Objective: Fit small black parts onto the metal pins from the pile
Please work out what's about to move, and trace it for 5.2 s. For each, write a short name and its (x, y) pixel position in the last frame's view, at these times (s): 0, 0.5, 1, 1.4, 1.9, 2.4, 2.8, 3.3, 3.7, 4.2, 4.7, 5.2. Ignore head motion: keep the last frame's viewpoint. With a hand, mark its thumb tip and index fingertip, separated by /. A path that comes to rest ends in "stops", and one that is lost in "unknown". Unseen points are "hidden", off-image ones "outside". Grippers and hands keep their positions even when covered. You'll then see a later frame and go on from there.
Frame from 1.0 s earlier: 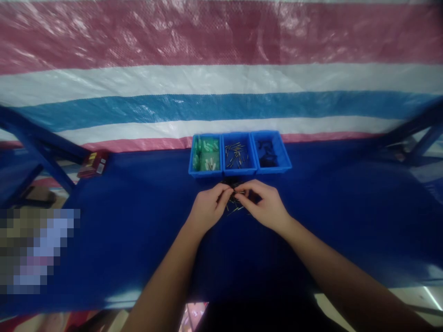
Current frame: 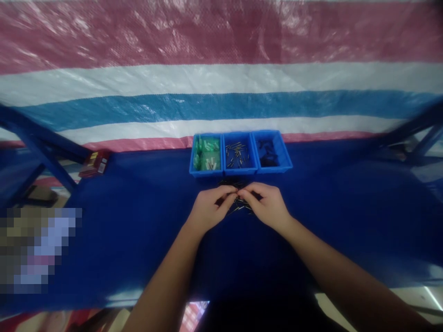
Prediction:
left hand: (235, 195)/(237, 192) (232, 193)/(232, 196) (233, 193)/(235, 190) (232, 193)/(233, 196) (235, 197)/(230, 204) (232, 193)/(236, 191) (231, 193)/(233, 194) (236, 196)/(236, 192) (232, 193)/(233, 194) (234, 196)/(236, 193) (235, 197)/(237, 192) (232, 193)/(232, 195)
right hand: (240, 192)/(240, 198) (240, 194)/(235, 191) (240, 191)/(238, 194) (238, 196)/(235, 193) (236, 200)/(234, 196) (241, 194)/(238, 192) (241, 195)/(237, 190) (242, 197)/(238, 199) (240, 196)/(238, 190) (240, 196)/(238, 196) (240, 195)/(241, 204) (240, 195)/(238, 195)

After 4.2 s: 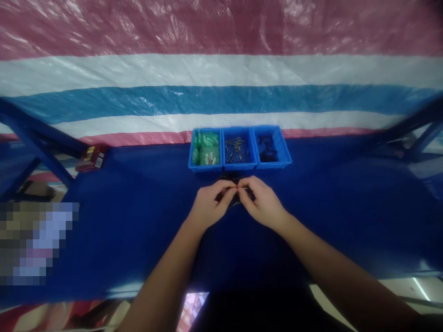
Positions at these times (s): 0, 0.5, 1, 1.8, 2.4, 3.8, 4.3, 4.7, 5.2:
left hand: (234, 191)/(235, 188) (234, 191)/(236, 187) (232, 188)/(232, 190) (231, 188)/(233, 188) (236, 192)/(239, 189) (228, 185)/(231, 188) (230, 186)/(232, 188) (230, 185)/(232, 186) (228, 184)/(228, 179)
right hand: (240, 191)/(238, 190) (240, 190)/(240, 198) (239, 190)/(237, 189) (239, 188)/(235, 184) (244, 185)/(245, 197) (246, 183)/(239, 176) (243, 183)/(237, 176) stops

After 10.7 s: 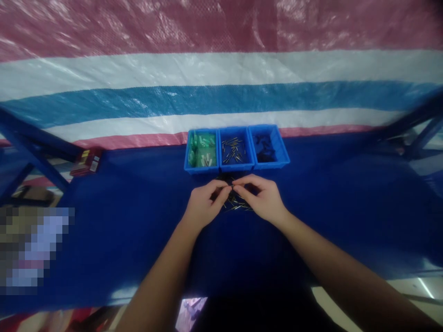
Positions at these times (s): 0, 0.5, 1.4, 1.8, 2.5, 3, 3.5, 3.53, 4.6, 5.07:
left hand: (228, 190)/(228, 188) (228, 191)/(229, 186) (229, 190)/(230, 187) (228, 189)/(228, 190) (232, 192)/(226, 199) (232, 192)/(234, 185) (233, 194)/(234, 191) (233, 194)/(234, 191) (228, 189)/(229, 191) (232, 192)/(233, 189)
right hand: (235, 187)/(233, 183) (234, 188)/(232, 185) (234, 189)/(232, 185) (232, 191)/(231, 187) (232, 195)/(227, 193) (236, 188)/(237, 186) (237, 185)/(240, 201) (237, 185)/(241, 201) (233, 190)/(232, 187) (237, 186)/(239, 194)

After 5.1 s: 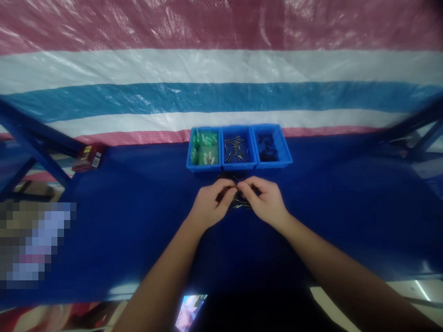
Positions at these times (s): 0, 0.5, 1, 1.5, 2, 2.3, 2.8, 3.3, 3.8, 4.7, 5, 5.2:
thin metal pin: (238, 186) (237, 186) (237, 186) (236, 185) (238, 185) (236, 185) (245, 180) (250, 169) hidden hidden hidden hidden
thin metal pin: hidden hidden hidden hidden hidden hidden hidden hidden hidden (245, 178) (237, 184) (236, 184)
left hand: (234, 191)/(235, 188) (232, 189)/(233, 189) (230, 189)/(232, 190) (231, 189)/(233, 187) (234, 191)/(234, 188) (231, 189)/(232, 189) (227, 187)/(229, 191) (226, 186)/(229, 190) (227, 186)/(230, 190) stops
right hand: (240, 185)/(241, 193) (238, 187)/(238, 191) (238, 188)/(236, 187) (238, 187)/(237, 188) (239, 185)/(240, 192) (239, 185)/(240, 193) (244, 177)/(245, 194) (256, 167)/(251, 180) (252, 169)/(249, 173) (247, 182)/(246, 182) (240, 186)/(237, 186) (239, 187)/(238, 186)

